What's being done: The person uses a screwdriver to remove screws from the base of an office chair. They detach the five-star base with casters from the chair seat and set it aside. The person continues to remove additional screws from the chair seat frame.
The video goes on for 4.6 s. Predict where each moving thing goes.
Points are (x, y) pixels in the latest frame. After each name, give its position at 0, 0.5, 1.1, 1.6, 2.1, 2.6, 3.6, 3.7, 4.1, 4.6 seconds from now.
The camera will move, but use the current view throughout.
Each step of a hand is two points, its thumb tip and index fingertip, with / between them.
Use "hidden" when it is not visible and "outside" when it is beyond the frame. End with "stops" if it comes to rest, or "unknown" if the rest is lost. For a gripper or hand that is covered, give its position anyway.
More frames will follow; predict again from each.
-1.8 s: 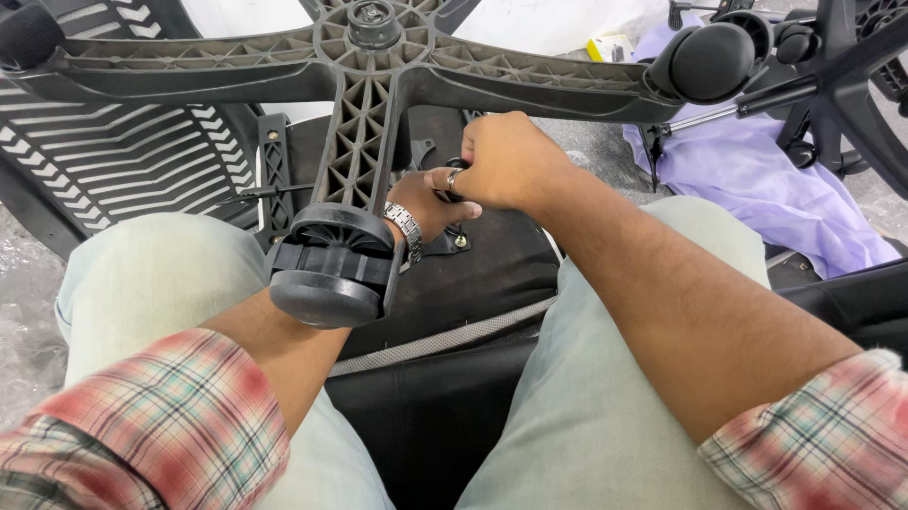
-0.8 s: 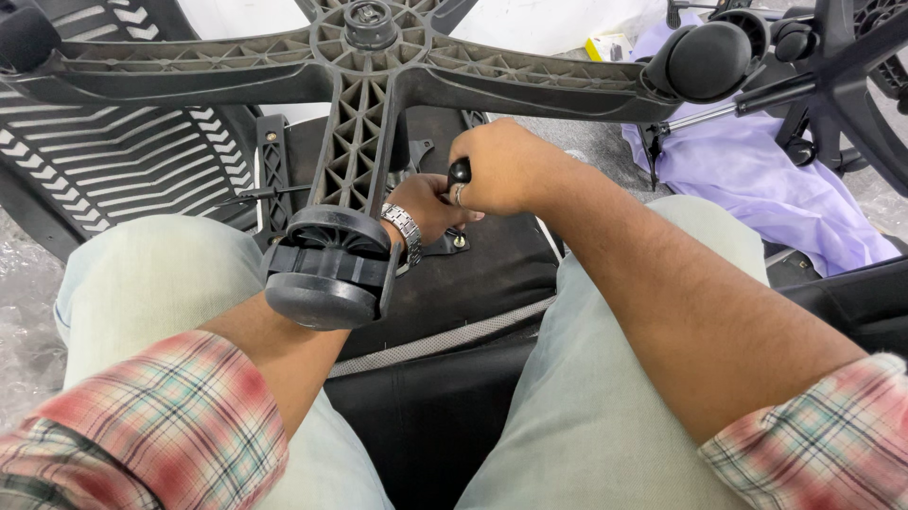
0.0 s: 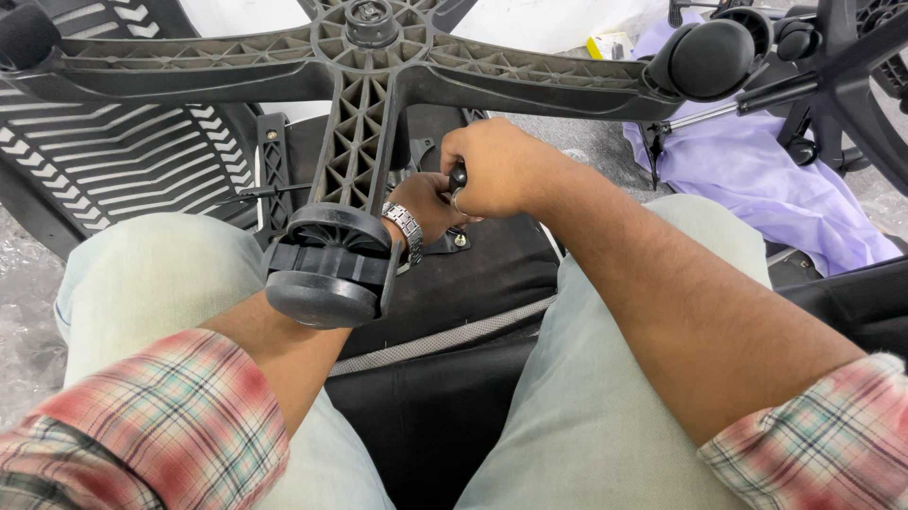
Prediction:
left hand: (482, 216)/(469, 212) (478, 212)/(465, 211) (477, 210)/(468, 188) (477, 214)/(460, 215) (477, 214)/(464, 211) (474, 209)/(460, 213) (475, 208)/(462, 199) (474, 210)/(465, 203) (474, 209)/(462, 207) (477, 211)/(454, 201)
right hand: (455, 199)/(458, 179) (462, 191)/(492, 178) (455, 180)/(497, 165) (469, 193)/(446, 179) (445, 187)/(473, 167) (439, 172)/(472, 158) (446, 183)/(480, 165) (460, 186)/(458, 165) (436, 183)/(451, 166) (463, 192)/(442, 174)

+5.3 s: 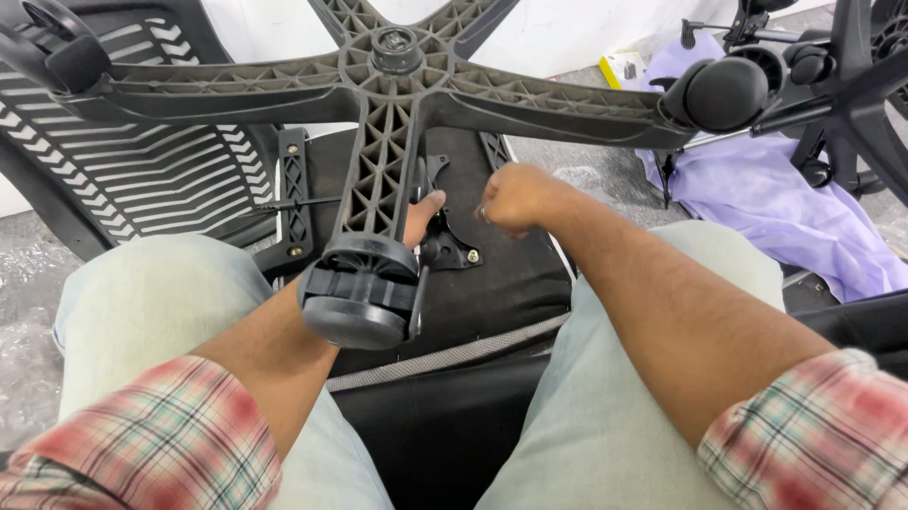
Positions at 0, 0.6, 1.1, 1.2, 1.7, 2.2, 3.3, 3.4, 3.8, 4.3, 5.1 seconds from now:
black-handled screwdriver: (424, 205) (427, 240) (433, 252) (433, 252) (437, 248) (437, 240) (430, 231) (431, 229) (433, 231) (439, 229) (430, 243)
brass screw with washer: (472, 256) (474, 258) (472, 262) (475, 262) (467, 260) (467, 256) (476, 260) (476, 260) (475, 263) (476, 257) (453, 245)
left hand: (440, 192)/(416, 190) (438, 259)/(413, 268) (445, 269)/(416, 273) (446, 270)/(416, 272) (445, 271)/(415, 271) (449, 262)/(418, 261) (440, 257)/(412, 254) (441, 255)/(414, 253) (439, 255)/(418, 251) (442, 257)/(420, 254) (446, 250)/(428, 255)
right hand: (477, 215)/(491, 222) (482, 257)/(510, 250) (474, 267)/(499, 254) (479, 266)/(496, 254) (466, 264)/(494, 252) (477, 252)/(476, 252) (490, 248)/(484, 252) (485, 252)/(475, 248) (493, 272)/(472, 259) (490, 266)/(486, 268) (451, 226)/(446, 240)

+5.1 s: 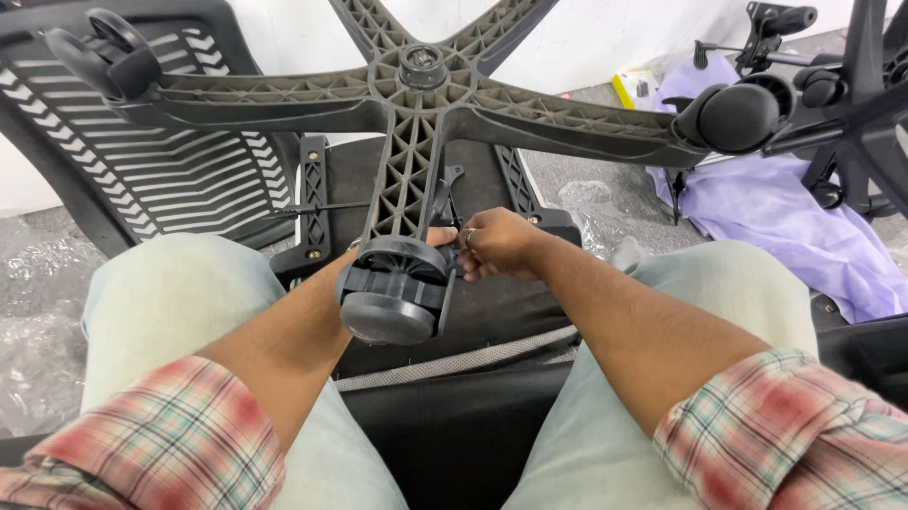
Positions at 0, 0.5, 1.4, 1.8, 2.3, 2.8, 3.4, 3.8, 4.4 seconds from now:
black-handled screwdriver: (444, 252) (381, 320) (396, 327) (395, 323) (393, 318) (396, 321) (462, 282) (568, 290) (836, 355)
brass screw with washer: (465, 255) (461, 254) (459, 254) (457, 255) (459, 252) (462, 254) (511, 243) (594, 229) (752, 323)
left hand: (460, 259)/(441, 264) (457, 253)/(444, 262) (450, 251)/(434, 263) (444, 241)/(431, 254) (411, 230)/(417, 243) (431, 234)/(427, 251) (486, 239)/(476, 263) (579, 272)/(563, 282) (788, 317)/(761, 333)
right hand: (464, 237)/(460, 250) (457, 244)/(451, 246) (473, 250)/(454, 248) (476, 255)/(445, 245) (471, 258)/(449, 238) (464, 254)/(451, 247) (524, 237)/(507, 231) (620, 234)/(606, 223) (792, 336)/(757, 317)

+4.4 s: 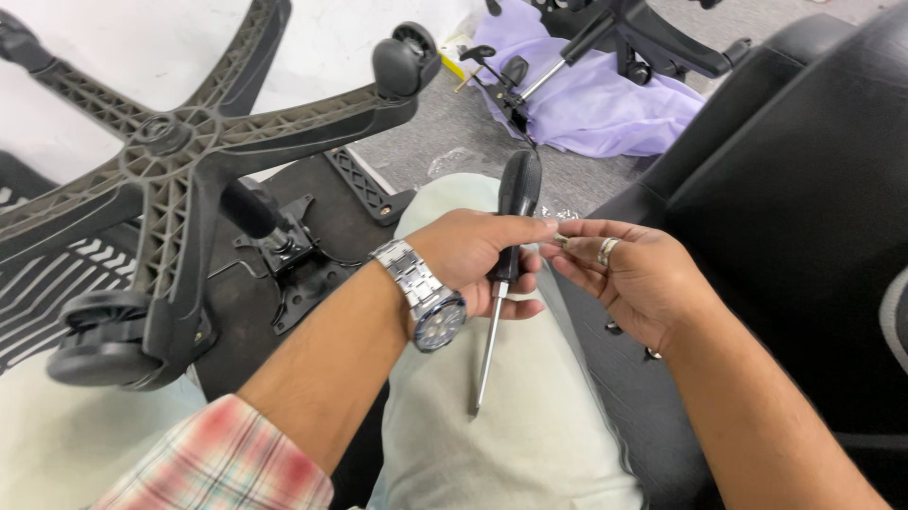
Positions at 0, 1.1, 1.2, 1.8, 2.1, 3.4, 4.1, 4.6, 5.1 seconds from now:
five-star chair base with casters and mounting plate: (177, 156) (177, 156) (177, 156) (177, 156) (177, 156) (177, 156) (177, 156) (177, 156) (221, 211)
black-handled screwdriver: (506, 255) (631, 284) (630, 281) (585, 263) (587, 285) (636, 350) hidden hidden hidden
brass screw with washer: (559, 238) (663, 317) (664, 314) hidden hidden hidden hidden hidden hidden
left hand: (546, 227)/(543, 248) (655, 249)/(637, 267) (657, 244)/(638, 263) (584, 181)/(605, 232) (592, 198)/(610, 247) (533, 183)/(552, 200) (298, 324)/(319, 312) (243, 314)/(251, 311) (272, 283)/(259, 269)
right hand: (582, 236)/(560, 231) (684, 317)/(677, 306) (688, 308)/(680, 293) (594, 204)/(575, 226) (583, 241)/(565, 254) (568, 214)/(563, 209) (329, 265)/(342, 264) (316, 273)/(323, 241) (299, 279)/(301, 247)

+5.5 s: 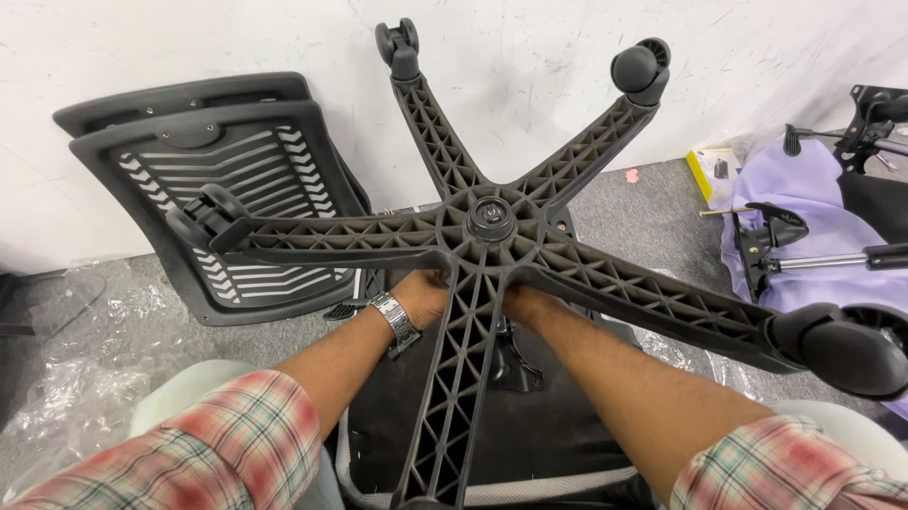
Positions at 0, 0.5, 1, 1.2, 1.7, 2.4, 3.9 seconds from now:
five-star chair base with casters and mounting plate: (490, 232) (482, 226) (496, 200) (520, 205) (584, 169) (693, 200) (744, 261)
left hand: (462, 292)/(467, 279) (456, 291)/(461, 289) (466, 235)/(466, 229) (490, 201)/(479, 193) (559, 259)/(529, 233) (564, 346)/(519, 325) (670, 233)/(646, 242)
right hand: (472, 308)/(479, 285) (463, 305)/(470, 289) (465, 243)/(466, 230) (484, 224)/(485, 212) (535, 184)/(547, 185) (624, 188)/(617, 200) (731, 236)/(687, 237)

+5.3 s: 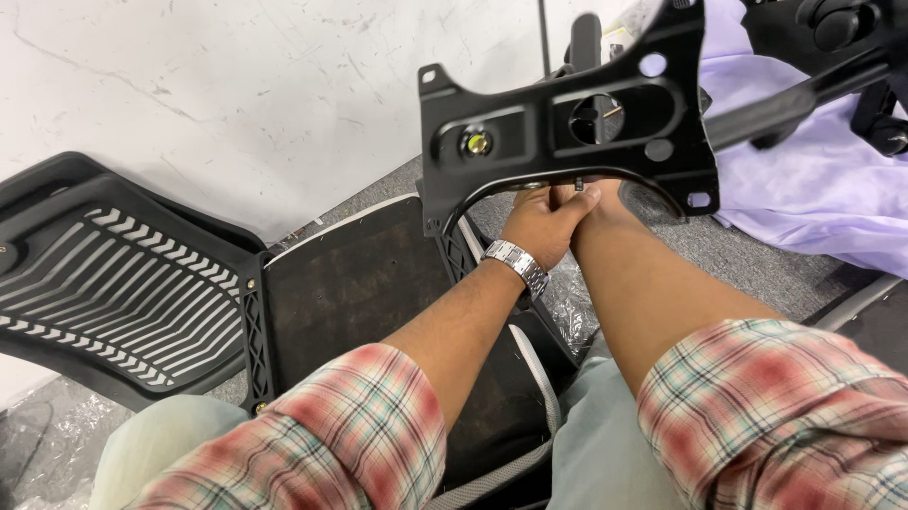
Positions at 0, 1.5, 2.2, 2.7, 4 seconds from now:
five-star chair base with casters and mounting plate: (603, 163) (622, 221) (631, 195) stops
left hand: (595, 189)/(575, 211) (600, 253)/(589, 235) (572, 235)/(549, 213) (480, 255)/(486, 256) (355, 360)/(365, 360)
right hand: (623, 175)/(594, 175) (637, 201)/(605, 194) (645, 233)/(619, 230) (560, 221)/(545, 227) (433, 330)/(447, 318)

